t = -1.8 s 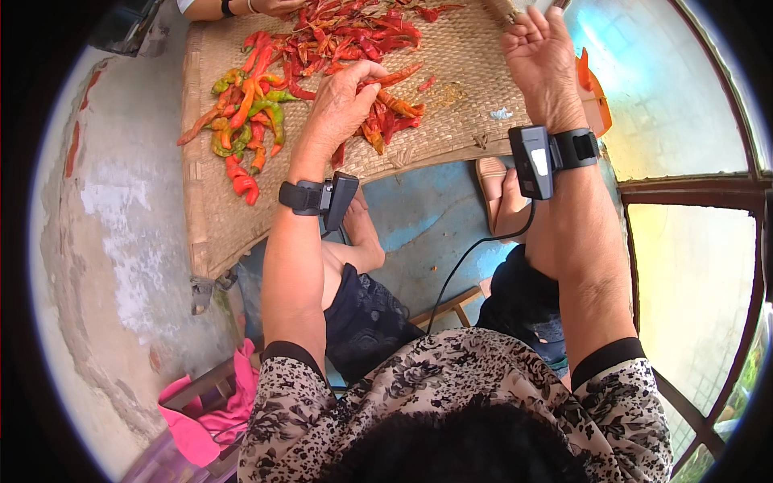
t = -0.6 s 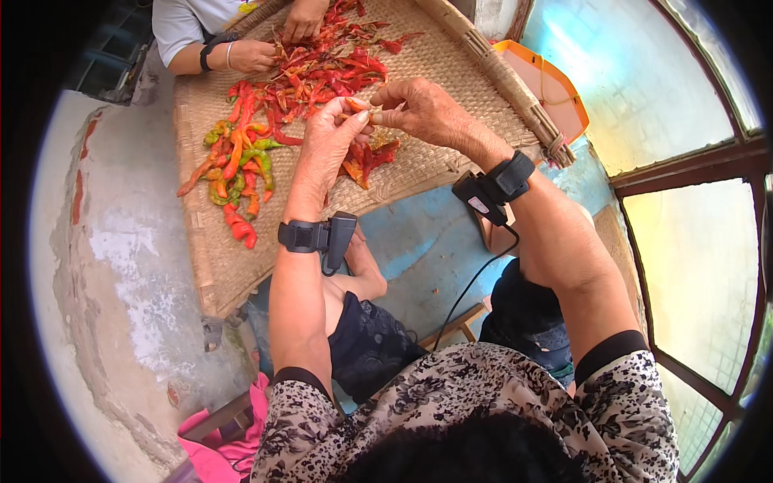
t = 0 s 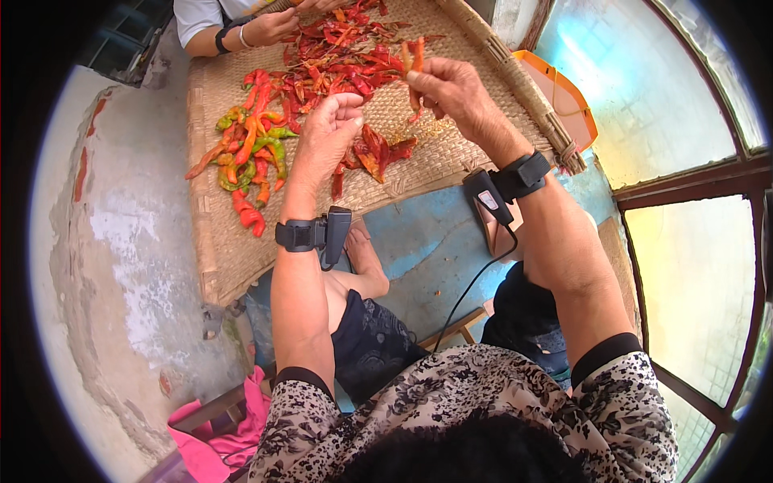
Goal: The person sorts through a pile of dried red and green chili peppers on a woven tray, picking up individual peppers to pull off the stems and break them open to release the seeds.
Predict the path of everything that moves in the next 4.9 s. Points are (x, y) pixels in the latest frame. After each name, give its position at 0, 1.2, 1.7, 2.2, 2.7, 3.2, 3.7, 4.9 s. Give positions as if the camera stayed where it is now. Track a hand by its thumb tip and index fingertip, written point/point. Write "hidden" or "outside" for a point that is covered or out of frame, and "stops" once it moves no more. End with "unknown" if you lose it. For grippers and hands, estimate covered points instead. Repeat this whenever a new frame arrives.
split yellow-orange chili: hidden (389, 85) (388, 95) (525, 38) hidden hidden hidden hidden
left hand: (361, 118)/(366, 103) (396, 96)/(394, 100) (386, 106)/(393, 98) (368, 105)/(368, 109) (395, 114)/(400, 114) (380, 103)/(381, 96) (397, 120)/(387, 119) (381, 127)/(379, 118)
right hand: (416, 76)/(420, 90) (401, 107)/(408, 107) (399, 109)/(401, 108) (516, 40)/(511, 43) (401, 106)/(409, 104) (447, 56)/(441, 64) (498, 31)/(484, 38) (411, 118)/(412, 114)

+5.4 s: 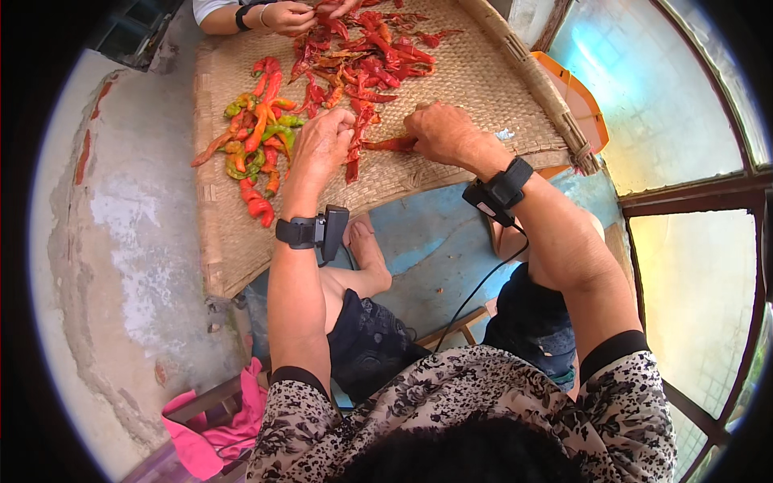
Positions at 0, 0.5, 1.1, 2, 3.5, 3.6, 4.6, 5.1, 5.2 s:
long dark red dried chili: (391, 144) (409, 119) hidden hidden hidden hidden hidden hidden hidden
small red dried chili: hidden hidden hidden hidden hidden hidden (412, 111) (563, 50) hidden
left hand: (349, 129)/(351, 120) (355, 153)/(340, 124) (359, 135)/(352, 109) (390, 111)/(387, 101) (401, 107)/(402, 100) (401, 106)/(403, 99) (403, 88)/(399, 79) (404, 104)/(399, 92) (387, 101)/(380, 90)
right hand: (419, 137)/(420, 129) (434, 120)/(438, 113) (517, 66)/(520, 54) (420, 90)/(430, 99) (495, 55)/(487, 61) (462, 62)/(456, 69) (410, 120)/(414, 137) (558, 41)/(540, 43) (578, 49)/(557, 47)

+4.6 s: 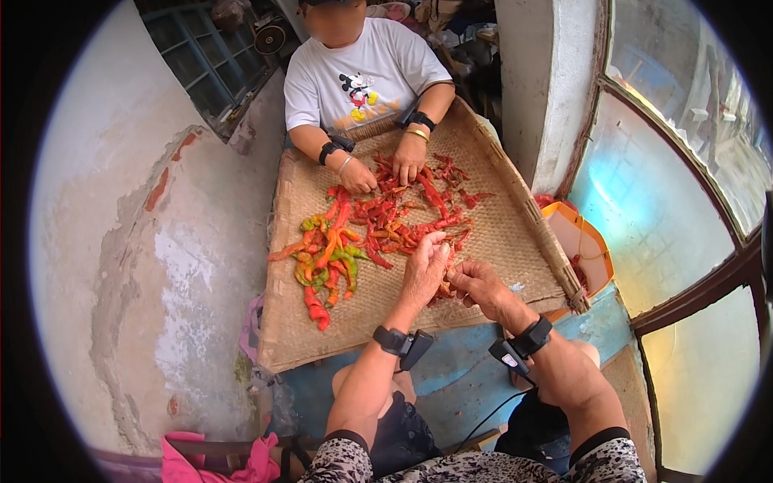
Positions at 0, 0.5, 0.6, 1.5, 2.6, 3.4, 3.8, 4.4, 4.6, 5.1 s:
small red dried chili: (451, 261) (567, 203) hidden hidden hidden hidden hidden hidden hidden hidden
slender red dried chili: hidden hidden hidden hidden hidden (451, 241) (559, 202) hidden hidden hidden
left hand: (446, 242)/(443, 232) (445, 254)/(442, 243) (433, 250)/(428, 239) (439, 259)/(445, 249) (404, 246)/(403, 240) (445, 243)/(443, 236) (433, 267)/(432, 244) (447, 256)/(446, 236) (432, 255)/(431, 239) (446, 254)/(448, 243)
right hand: (448, 268)/(450, 281) (563, 197)/(550, 200) (580, 199)/(564, 200) (504, 212)/(500, 216) (498, 218)/(492, 211) (463, 230)/(465, 233) (570, 192)/(574, 193) (475, 255)/(475, 247) (492, 239)/(491, 236) (490, 237)/(495, 223)

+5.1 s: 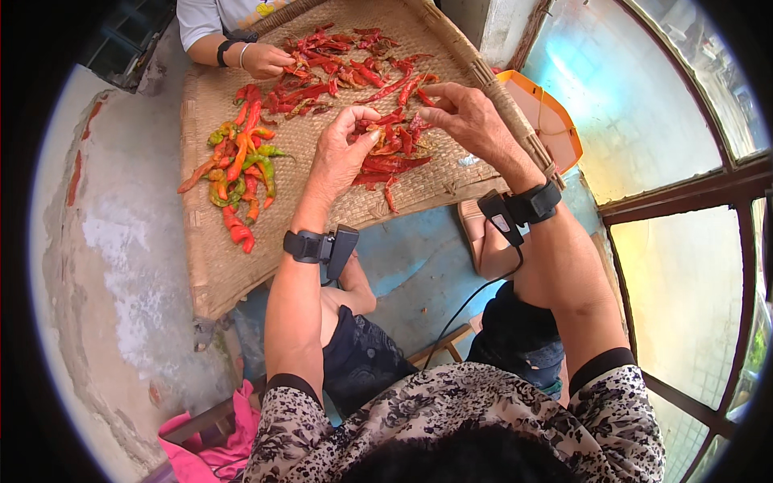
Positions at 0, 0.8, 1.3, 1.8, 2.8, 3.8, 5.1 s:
orange-red dried chili: hidden (381, 127) (527, 64) hidden hidden hidden hidden
left hand: (377, 130)/(377, 116) (380, 119)/(380, 116) (375, 146)/(373, 137) (368, 138)/(366, 132) (366, 144)/(364, 129) (376, 130)/(376, 129) (399, 119)/(398, 107)
right hand: (431, 103)/(437, 87) (417, 124)/(422, 113) (536, 59)/(518, 64) (406, 120)/(405, 103) (446, 76)/(443, 85) (469, 72)/(462, 84) (538, 59)/(524, 61)

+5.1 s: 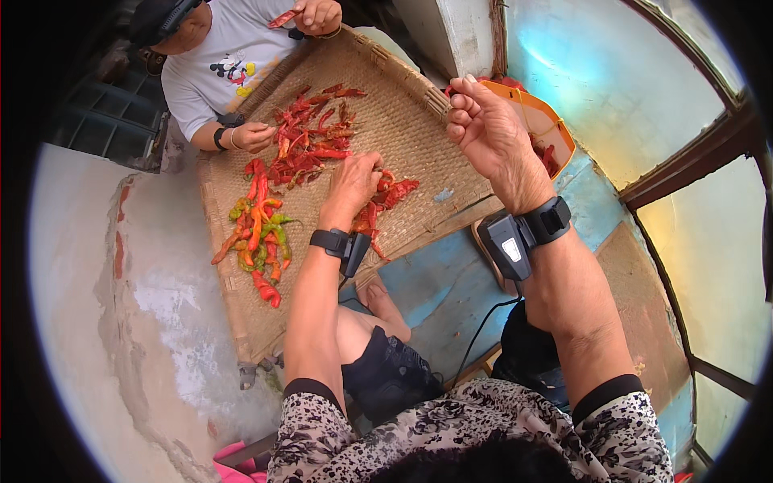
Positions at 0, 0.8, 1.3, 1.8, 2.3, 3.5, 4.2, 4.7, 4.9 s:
bright red-orange chili: hidden hidden (371, 181) (371, 175) (491, 78) hidden hidden hidden hidden
broad red dried chili: hidden hidden hidden hidden hidden hidden (354, 155) (336, 169) (358, 167)
left hand: (378, 168)/(375, 157) (339, 180)/(338, 173) (354, 185)/(346, 172) (362, 183)/(358, 174) (373, 194)/(380, 177) (396, 201)/(389, 185) (353, 169)/(353, 159) (338, 183)/(339, 176) (364, 186)/(365, 179)
right hand: (468, 74)/(455, 83) (354, 195)/(357, 180) (455, 97)/(451, 106) (373, 178)/(381, 164) (485, 74)/(468, 82) (485, 63)/(490, 67) (366, 180)/(368, 171) (436, 94)/(429, 106) (356, 178)/(366, 178)

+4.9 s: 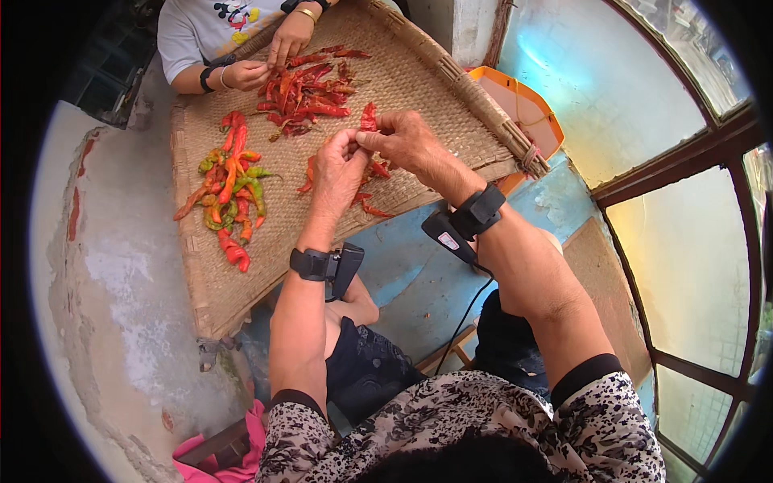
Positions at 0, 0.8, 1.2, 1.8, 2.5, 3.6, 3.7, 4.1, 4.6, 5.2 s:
small orange chili piece: hidden hidden (361, 121) (472, 55) hidden hidden hidden hidden hidden hidden
large flat red chili: hidden hidden hidden hidden (378, 166) (374, 154) (376, 152) (395, 101) hidden hidden
left hand: (371, 138)/(372, 133) (342, 139)/(337, 130) (357, 124)/(358, 125) (344, 147)/(339, 136) (359, 141)/(353, 139) (360, 144)/(356, 134) (361, 141)/(357, 132) (345, 143)/(341, 131) (356, 153)/(351, 147) (359, 136)/(357, 135)
right hand: (367, 128)/(373, 132) (416, 78)/(416, 87) (360, 132)/(363, 138) (472, 56)/(466, 61) (381, 118)/(386, 123) (409, 106)/(412, 105) (389, 131)/(395, 126) (407, 86)/(410, 90) (523, 59)/(507, 60) (366, 125)/(376, 129)

